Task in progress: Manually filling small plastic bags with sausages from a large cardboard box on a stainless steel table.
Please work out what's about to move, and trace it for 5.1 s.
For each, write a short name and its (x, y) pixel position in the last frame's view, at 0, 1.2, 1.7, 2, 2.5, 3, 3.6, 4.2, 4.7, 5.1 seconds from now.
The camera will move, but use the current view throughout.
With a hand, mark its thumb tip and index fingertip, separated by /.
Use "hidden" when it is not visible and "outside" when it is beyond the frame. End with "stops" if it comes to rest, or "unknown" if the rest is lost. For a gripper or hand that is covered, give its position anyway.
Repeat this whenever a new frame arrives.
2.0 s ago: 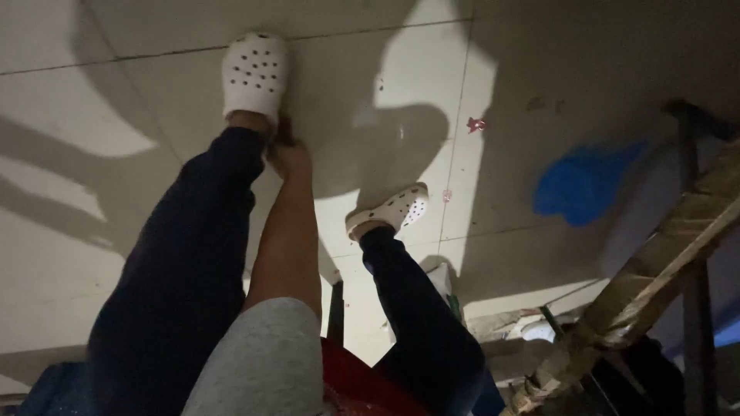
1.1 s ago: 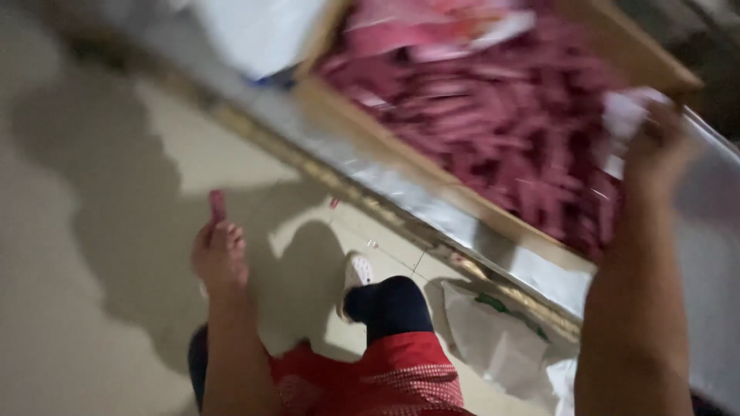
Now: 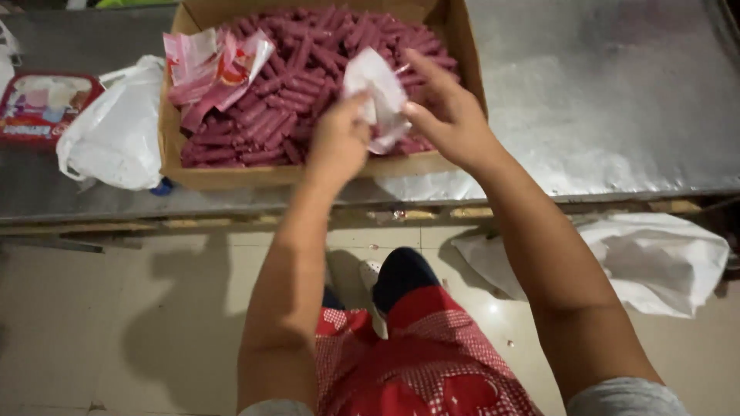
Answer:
clear pink plastic bag: (377, 98) hidden hidden hidden outside outside outside outside outside outside
single red sausage: hidden hidden hidden hidden hidden (437, 32) outside outside outside outside
right hand: (410, 103)/(407, 63) (371, 181)/(370, 182) (365, 167)/(364, 170) (376, 190)/(375, 192) (436, 195)/(424, 202) (442, 5)/(436, 1) outside outside outside outside

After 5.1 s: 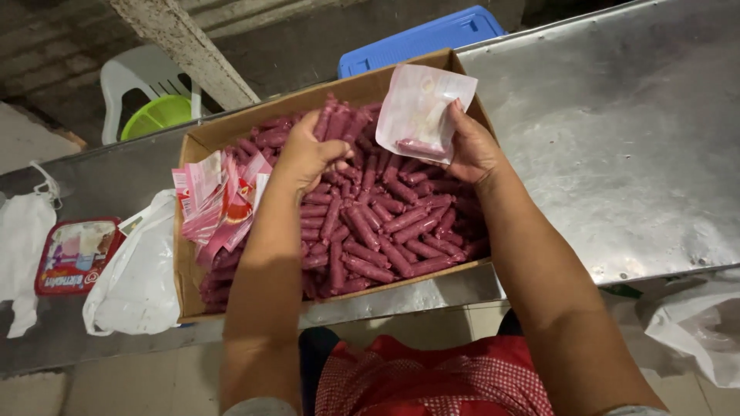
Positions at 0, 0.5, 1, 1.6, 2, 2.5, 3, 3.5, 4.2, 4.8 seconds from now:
clear pink plastic bag: (424, 112) (416, 128) (419, 123) (417, 126) (422, 114) (423, 115) (420, 119) (426, 120) (421, 129) (427, 119)
single red sausage: (421, 148) (411, 165) (417, 153) (415, 156) hidden hidden hidden hidden hidden hidden
handful of red sausages: (339, 124) (386, 124) (414, 121) (419, 129) (418, 119) (420, 119) (420, 119) (424, 120) (419, 128) (428, 122)
left hand: (349, 147)/(342, 117) (386, 158)/(387, 113) (399, 135)/(403, 104) (395, 137)/(401, 116) (408, 147)/(394, 124) (400, 143)/(392, 132) (411, 154)/(405, 136) (382, 139)/(373, 128) (390, 135)/(379, 124) (357, 145)/(344, 125)
right hand: (452, 88)/(421, 100) (443, 103)/(403, 113) (442, 126)/(408, 109) (435, 116)/(417, 111) (427, 117)/(423, 105) (419, 136)/(424, 113) (415, 131)/(419, 113) (429, 114)/(428, 108) (433, 113)/(414, 106) (446, 111)/(438, 94)

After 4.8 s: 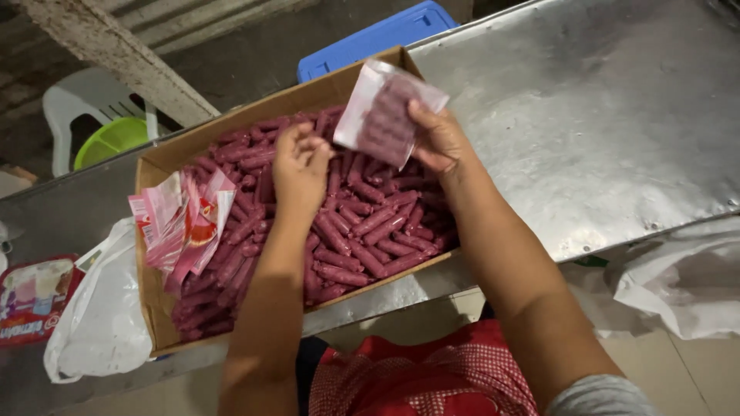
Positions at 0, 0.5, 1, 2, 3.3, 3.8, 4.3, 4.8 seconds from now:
clear pink plastic bag: (388, 113) (534, 105) (533, 136) stops
clear pink plastic bag: hidden hidden hidden (166, 199) (308, 125) (314, 132) (336, 143) (324, 157)
handful of red sausages: (391, 116) (530, 113) (533, 136) stops
left hand: (323, 146)/(308, 128) (306, 185)/(301, 170) (174, 260)/(173, 250) (193, 208)/(180, 194) (271, 136)/(271, 142) (273, 158)/(273, 150) (284, 169)/(291, 168) (322, 170)/(281, 132)
right hand: (406, 103)/(397, 87) (557, 104)/(549, 90) (548, 77)/(555, 73) (330, 181)/(317, 161) (343, 126)/(330, 119) (347, 113)/(327, 131) (354, 121)/(355, 118) (330, 161)/(334, 148)

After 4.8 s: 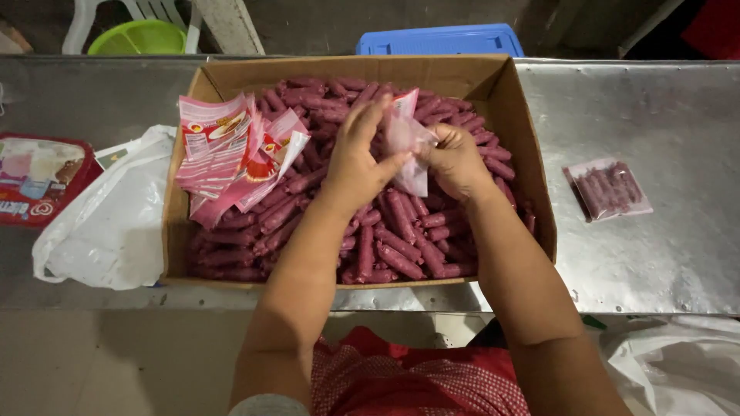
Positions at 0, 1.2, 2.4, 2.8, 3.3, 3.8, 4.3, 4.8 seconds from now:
clear pink plastic bag: (407, 141) (416, 150) (432, 102) (447, 106) (433, 116) (428, 124) (428, 128) (422, 113)
handful of red sausages: hidden hidden hidden hidden hidden (395, 167) (400, 163) (400, 144)
left hand: (403, 153)/(387, 102) (405, 134)/(405, 120) (420, 138)/(397, 118) (410, 191)/(379, 162) (413, 194)/(409, 159) (408, 178)/(398, 125) (414, 147)/(423, 132) (426, 123)/(416, 126)
right hand: (406, 147)/(413, 136) (428, 124)/(420, 112) (454, 99)/(460, 95) (460, 103)/(454, 90) (436, 110)/(431, 103) (442, 121)/(426, 103) (426, 125)/(415, 113) (433, 114)/(427, 102)

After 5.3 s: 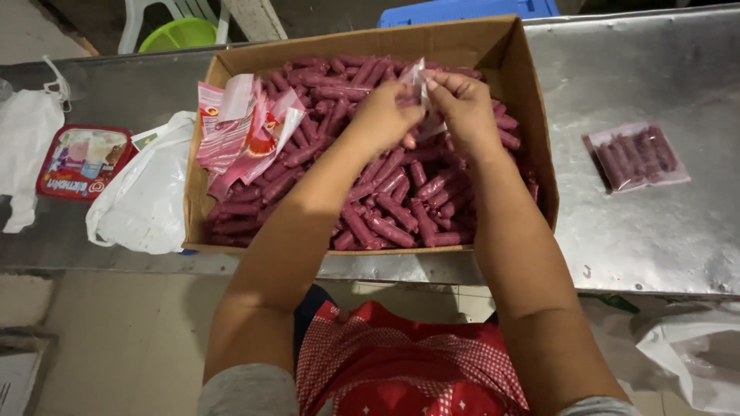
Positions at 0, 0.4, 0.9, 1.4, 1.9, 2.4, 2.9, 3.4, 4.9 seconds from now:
clear pink plastic bag: (421, 102) (420, 103) (407, 125) (399, 141) (399, 156) (392, 153) (438, 118) (444, 117) (430, 152)
handful of red sausages: (412, 104) (418, 101) (410, 136) (397, 152) (394, 160) (390, 168) (436, 133) (447, 115) (424, 165)
few red sausages: hidden hidden hidden (358, 164) (392, 151) (398, 147) (444, 123) (434, 132) (422, 181)
single red sausage: hidden hidden hidden hidden hidden hidden hidden (419, 188) (450, 133)
left hand: (421, 111)/(419, 89) (390, 104)/(390, 97) (398, 181)/(392, 149) (358, 177)/(364, 154) (400, 156)/(398, 136) (385, 144)/(403, 121) (392, 98)/(405, 77) (421, 199)/(418, 185) (422, 103)/(425, 80)
right hand: (428, 83)/(420, 74) (442, 76)/(435, 70) (416, 109)/(406, 105) (417, 108)/(405, 99) (409, 117)/(399, 111) (436, 113)/(445, 68) (464, 127)/(447, 115) (458, 123)/(450, 98) (453, 142)/(438, 133)

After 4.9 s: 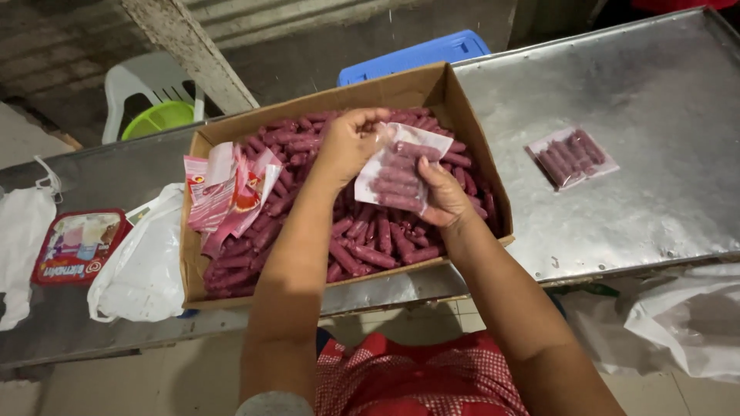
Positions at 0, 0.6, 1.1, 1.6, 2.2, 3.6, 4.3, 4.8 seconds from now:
clear pink plastic bag: (401, 168) (404, 159) (485, 143) (567, 169) stops
pink printed plastic bag: hidden hidden hidden hidden hidden (221, 150) (264, 131) (344, 194)
handful of red sausages: (399, 179) (399, 174) (480, 156) (566, 175) stops
few red sausages: (400, 194) (396, 188) (472, 169) (557, 182) stops
left hand: (388, 131)/(387, 113) (383, 152)/(376, 145) (350, 173)/(342, 152) (285, 246)/(283, 232) (235, 199)/(227, 182) (210, 161)/(217, 161) (268, 160)/(273, 166) (335, 233)/(343, 220)
right hand: (420, 157)/(406, 152) (422, 147)/(402, 139) (517, 141)/(507, 129) (601, 167)/(635, 163) (386, 148)/(375, 137) (366, 172)/(359, 165) (369, 149)/(344, 168) (360, 188)/(352, 179)

